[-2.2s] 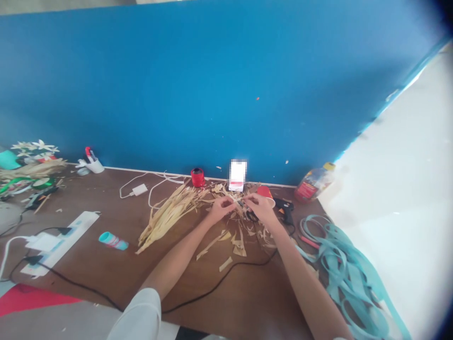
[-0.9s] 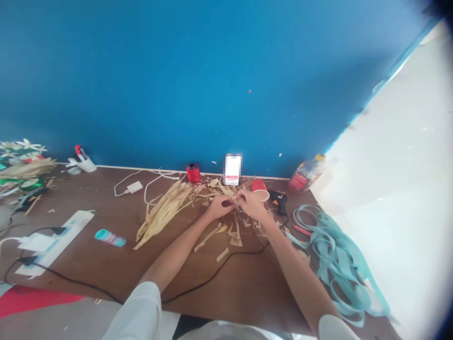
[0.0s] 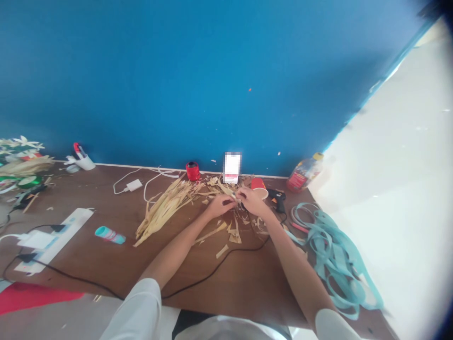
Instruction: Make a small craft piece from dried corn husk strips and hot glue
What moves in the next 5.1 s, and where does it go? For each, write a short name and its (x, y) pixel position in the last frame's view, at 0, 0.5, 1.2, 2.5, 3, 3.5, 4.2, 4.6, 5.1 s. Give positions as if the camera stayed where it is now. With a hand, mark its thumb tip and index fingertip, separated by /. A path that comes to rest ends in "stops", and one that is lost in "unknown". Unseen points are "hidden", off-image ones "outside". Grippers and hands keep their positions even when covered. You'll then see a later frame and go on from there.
corn husk flower on a thin stem: (234, 197) (234, 196) (229, 194) (213, 177) (212, 177) (212, 180) (218, 179) stops
left hand: (237, 204)/(237, 205) (236, 203)/(235, 207) (231, 196)/(233, 197) (218, 188)/(219, 188) (220, 188)/(220, 185) (222, 189)/(221, 186) (220, 186)/(220, 189) stops
right hand: (241, 196)/(238, 199) (241, 190)/(240, 192) (268, 184)/(268, 193) (263, 220)/(258, 215) (222, 218)/(215, 211) (218, 197)/(217, 201) (229, 196)/(227, 202) stops

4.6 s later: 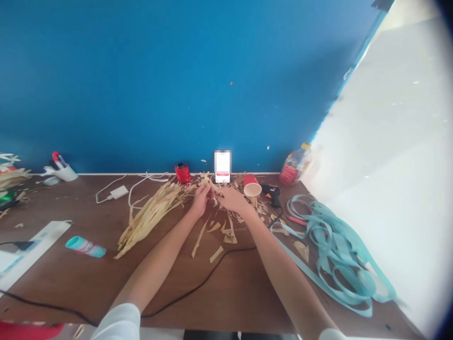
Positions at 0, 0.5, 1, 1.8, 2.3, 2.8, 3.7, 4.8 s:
right hand: (218, 196)/(217, 201) (217, 193)/(219, 200) (219, 192)/(218, 195) (217, 191)/(217, 192) (223, 188)/(225, 191) (221, 188)/(222, 189) (227, 184)/(225, 188) (218, 187)/(219, 191)

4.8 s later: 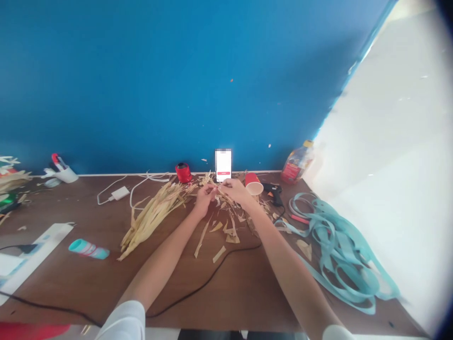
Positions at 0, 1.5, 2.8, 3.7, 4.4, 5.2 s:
corn husk flower on a thin stem: (211, 182) (219, 187) (224, 178) (224, 180) (224, 183) (220, 182)
left hand: (217, 188)/(216, 189) (220, 191)/(222, 189) (222, 188)/(227, 185) (222, 187)/(225, 184) (224, 188)/(224, 193) (218, 186)/(219, 190)

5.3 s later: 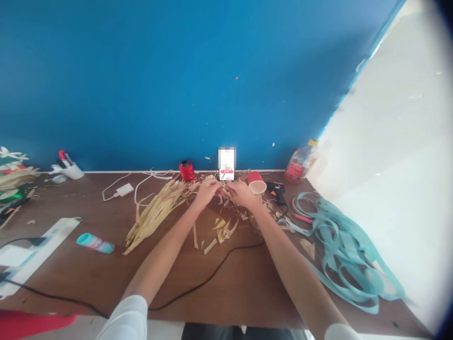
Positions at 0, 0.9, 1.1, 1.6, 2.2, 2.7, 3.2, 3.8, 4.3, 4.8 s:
left hand: (222, 184)/(223, 189) (222, 187)/(225, 189) (221, 187)/(224, 189) (221, 188)/(224, 191) (221, 188)/(224, 191) (221, 188)/(224, 191) (223, 191)/(225, 194) stops

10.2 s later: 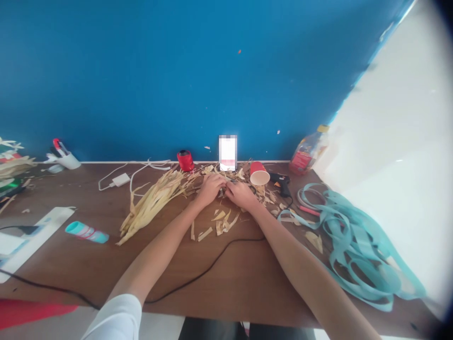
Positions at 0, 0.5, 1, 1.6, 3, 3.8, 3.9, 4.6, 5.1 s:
corn husk flower on a thin stem: (226, 178) (225, 178) (227, 175) (228, 176) (225, 174) (228, 174) (227, 174) (224, 170) (216, 166)
left hand: (226, 184)/(226, 187) (225, 183)/(227, 183) (224, 181)/(225, 182) (224, 181)/(227, 177) (222, 180)/(221, 177) (221, 180)/(222, 179) (220, 179)/(221, 179) (219, 179)/(220, 180) (216, 176)/(217, 177)
right hand: (228, 189)/(227, 187) (228, 187)/(227, 185) (234, 184)/(230, 179) (233, 179)/(231, 181) (224, 179)/(225, 180) stops

